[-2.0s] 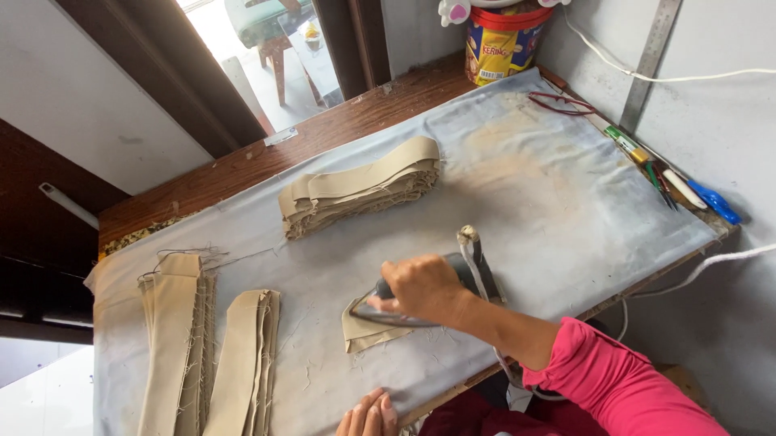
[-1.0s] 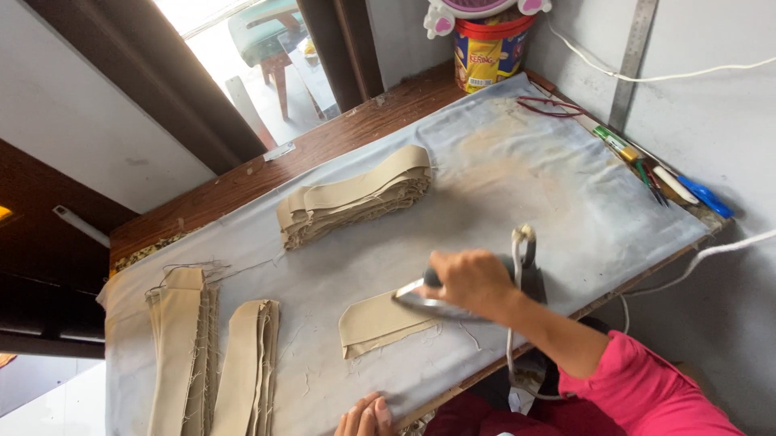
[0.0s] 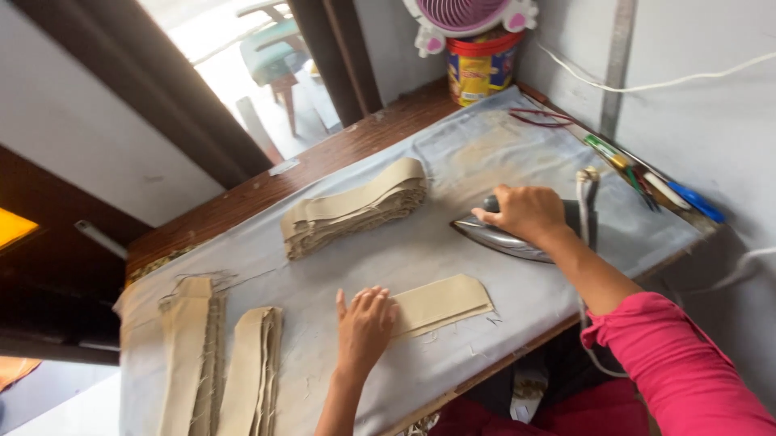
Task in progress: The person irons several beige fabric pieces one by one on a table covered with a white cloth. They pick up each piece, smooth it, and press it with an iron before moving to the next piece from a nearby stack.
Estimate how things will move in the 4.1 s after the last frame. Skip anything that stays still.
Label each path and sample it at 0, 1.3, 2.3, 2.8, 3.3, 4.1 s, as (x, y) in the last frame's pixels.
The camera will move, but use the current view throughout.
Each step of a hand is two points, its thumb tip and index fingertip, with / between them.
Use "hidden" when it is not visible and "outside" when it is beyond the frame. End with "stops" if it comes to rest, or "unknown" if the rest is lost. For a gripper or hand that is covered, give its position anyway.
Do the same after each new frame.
beige fabric piece: (424, 308) (246, 395) (251, 339) stops
beige fabric piece: (356, 197) (356, 197) (356, 197) (359, 198) (402, 235) (414, 291)
left hand: (392, 308)/(387, 294) (221, 390)/(229, 394) (361, 226)/(354, 219) (337, 217)/(318, 212) (357, 262)/(354, 258) (361, 298)/(357, 285)

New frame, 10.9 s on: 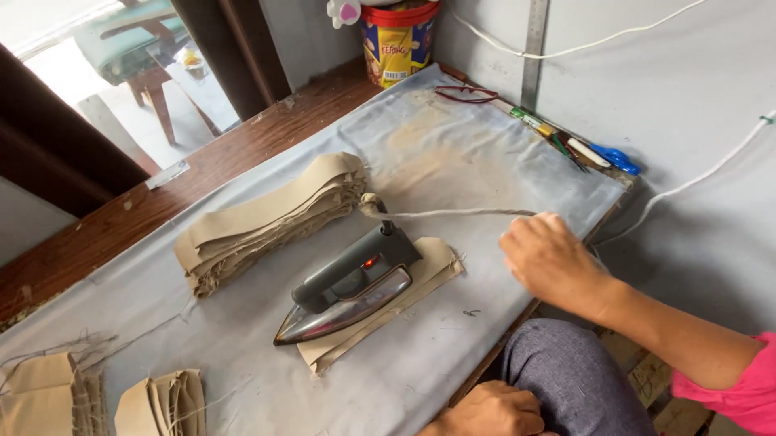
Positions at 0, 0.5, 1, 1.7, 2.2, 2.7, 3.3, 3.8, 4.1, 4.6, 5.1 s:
electric iron: (352, 288) (352, 288) (397, 252) (416, 236) (413, 229) (379, 268) (339, 311) (338, 308) (334, 299) (346, 312) (413, 245)
right hand: (509, 258)/(514, 252) (285, 288)/(296, 243) (345, 227)/(384, 239) (366, 208)/(406, 227) (365, 201)/(398, 217) (320, 259)/(369, 256) (264, 323)/(323, 314) (265, 313)/(317, 311) (259, 300)/(312, 302) (273, 326)/(331, 317) (354, 220)/(394, 238)

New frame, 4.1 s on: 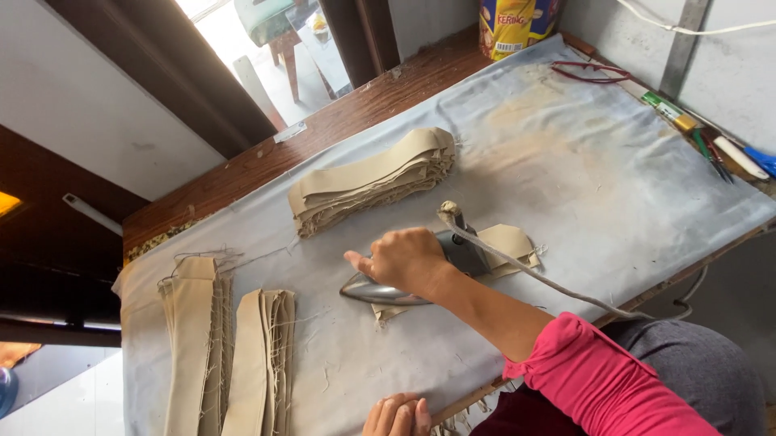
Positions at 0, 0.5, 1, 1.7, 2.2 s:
electric iron: (412, 270) (423, 285) (501, 237) (529, 230) (546, 216)
beige fabric piece: (461, 266) (461, 266) (461, 266) (461, 266) (498, 264)
left hand: (420, 396)/(418, 411) (420, 395)/(419, 408) (405, 307)/(394, 282) (396, 296)/(384, 272) (425, 271)/(423, 251)
right hand: (351, 258)/(393, 269) (359, 282)/(407, 285) (443, 203)/(478, 226) (477, 195)/(518, 216) (495, 176)/(532, 201)

